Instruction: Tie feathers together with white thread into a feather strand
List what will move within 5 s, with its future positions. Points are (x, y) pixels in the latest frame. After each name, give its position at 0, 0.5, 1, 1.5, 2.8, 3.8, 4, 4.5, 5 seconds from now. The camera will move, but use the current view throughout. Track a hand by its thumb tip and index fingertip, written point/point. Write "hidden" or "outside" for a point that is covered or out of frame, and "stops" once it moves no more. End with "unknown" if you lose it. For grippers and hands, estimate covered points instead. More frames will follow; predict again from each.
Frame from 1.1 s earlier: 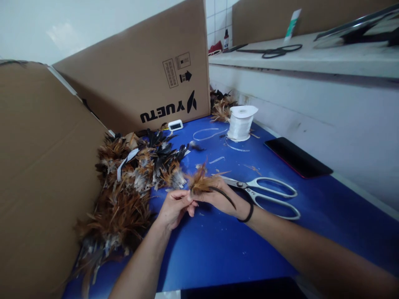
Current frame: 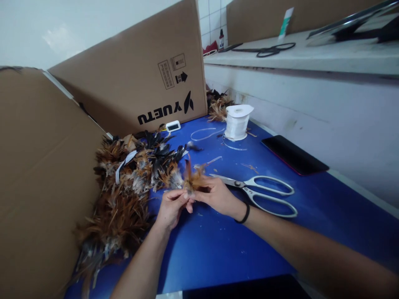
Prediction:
brown feather bundle: (193, 181) (194, 181) (144, 165) (139, 163) (172, 171) (173, 168) stops
left hand: (190, 194)/(192, 198) (190, 194)/(193, 199) (153, 180)/(154, 180) (147, 179)/(148, 178) (173, 182)/(174, 181) (170, 181)/(171, 180) (170, 182)/(171, 180) (170, 183)/(173, 182) (175, 183)/(177, 184)
right hand: (188, 195)/(191, 201) (189, 194)/(190, 201) (197, 186)/(193, 184) (180, 178)/(182, 180) (180, 178)/(183, 179) (180, 176)/(184, 174) (180, 177)/(184, 175) (178, 178)/(183, 176) (180, 182)/(180, 179)

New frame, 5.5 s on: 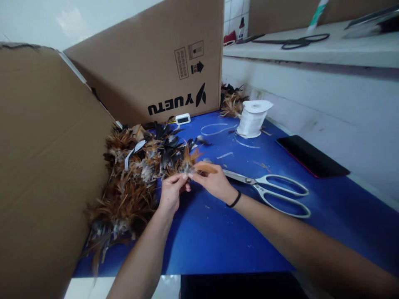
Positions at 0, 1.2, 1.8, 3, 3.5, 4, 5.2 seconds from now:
brown feather bundle: (188, 162) (184, 174) (177, 161) (180, 161) (215, 171) (233, 166) (236, 172)
cut length of white ribbon: (212, 125) (212, 125) (212, 125) (206, 130) (228, 156) (243, 152) (221, 157)
left hand: (188, 176)/(190, 177) (190, 185)/(188, 192) (184, 177)/(182, 179) (185, 175)/(186, 177) (217, 190)/(214, 193) (237, 185)/(236, 189) (232, 188)/(232, 192)
right hand: (191, 173)/(191, 173) (224, 179)/(222, 182) (235, 182)/(234, 179) (210, 136)/(208, 138) (219, 171)/(221, 175) (232, 165)/(232, 169) (233, 170)/(238, 162)

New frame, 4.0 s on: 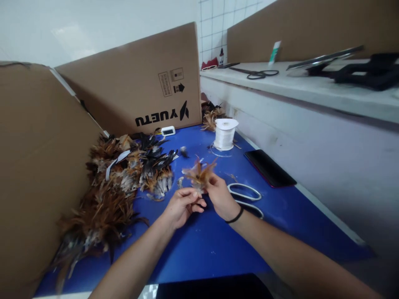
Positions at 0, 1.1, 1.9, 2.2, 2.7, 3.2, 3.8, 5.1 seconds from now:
brown feather bundle: (199, 177) (203, 182) (187, 171) (189, 173) (188, 171) (194, 177) (206, 187) (192, 175)
cut length of white ribbon: (211, 164) (192, 168) (200, 178) (203, 174) (194, 182) (191, 186) (193, 187) (183, 186)
left hand: (200, 194)/(201, 198) (197, 197)/(200, 201) (186, 186)/(188, 189) (188, 188)/(189, 191) (187, 186)/(188, 189) (190, 187)/(191, 193) (192, 192)/(196, 198) (183, 187)/(187, 190)
right hand: (198, 176)/(200, 180) (201, 181)/(206, 173) (206, 182)/(198, 170) (196, 189)/(190, 192) (198, 187)/(194, 190) (198, 189)/(197, 194) (191, 185)/(192, 188) (186, 187)/(186, 190)

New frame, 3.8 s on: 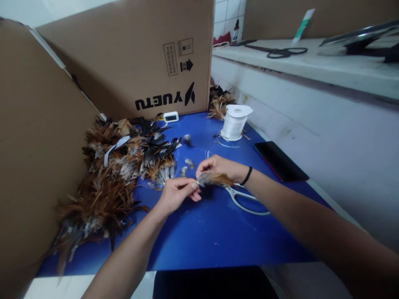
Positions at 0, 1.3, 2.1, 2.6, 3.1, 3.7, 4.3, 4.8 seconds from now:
brown feather bundle: (213, 179) (199, 166) (205, 162) (200, 164) (198, 167) (196, 169) (198, 170) (199, 180)
cut length of white ribbon: (199, 179) (189, 177) (194, 176) (194, 179) (192, 180) (194, 180) (197, 180) (201, 179)
left hand: (198, 184)/(201, 189) (188, 178)/(192, 181) (188, 174)/(188, 171) (192, 178)/(193, 177) (190, 176)/(188, 177) (191, 177)/(189, 178) (196, 180)/(195, 182) (200, 183)/(197, 186)
right hand: (197, 176)/(198, 179) (191, 178)/(190, 181) (198, 172)/(205, 181) (196, 176)/(203, 184) (193, 178)/(203, 185) (195, 179)/(206, 185) (200, 186)/(201, 190) (206, 185)/(202, 192)

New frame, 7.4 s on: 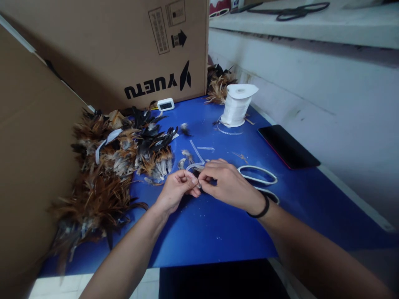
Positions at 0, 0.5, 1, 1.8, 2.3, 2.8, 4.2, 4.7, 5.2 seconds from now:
brown feather bundle: (199, 181) (197, 181) (196, 175) (198, 179) (200, 179) (200, 180) (203, 186) stops
cut length of white ribbon: (195, 166) (196, 170) (198, 169) (198, 173) (198, 173) (197, 170) (196, 171) (196, 171) (195, 175)
left hand: (200, 179)/(196, 181) (199, 181)/(193, 180) (196, 179)/(190, 177) (196, 178)/(189, 177) (196, 178)/(189, 176) (195, 177)/(188, 176) (195, 175)/(186, 175) (194, 174)/(184, 175) (192, 174)/(183, 170)
right hand: (202, 178)/(206, 187) (203, 181)/(198, 182) (201, 179)/(197, 177) (199, 178)/(197, 180) (198, 177)/(197, 181) (199, 177)/(199, 176) (200, 179)/(201, 182) (202, 181)/(203, 183) (206, 182)/(204, 183)

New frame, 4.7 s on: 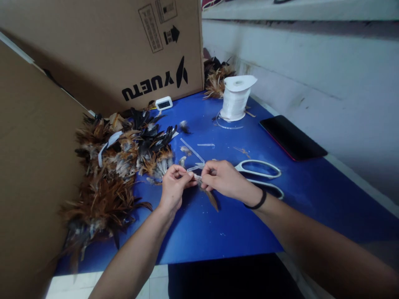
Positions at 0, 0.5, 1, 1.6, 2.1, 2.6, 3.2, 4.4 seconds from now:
brown feather bundle: (204, 187) (204, 185) (200, 184) (197, 166) (203, 156) (198, 159) (164, 152) (160, 157)
cut length of white ribbon: (196, 169) (195, 173) (194, 171) (190, 169) (201, 183) (199, 181) (197, 166) (191, 160)
left hand: (194, 172)/(185, 173) (192, 171)/(183, 168) (188, 168)/(187, 169) (186, 170)/(184, 168) (198, 185)/(201, 173) (200, 176)/(199, 182) (180, 164)/(174, 166) (175, 162)/(170, 165)
right hand: (203, 178)/(204, 181) (207, 179)/(205, 180) (207, 178)/(205, 179) (203, 168)/(203, 169) (200, 165)/(199, 158) (200, 168)/(198, 163) (210, 153)/(213, 145) (254, 178)/(245, 167)

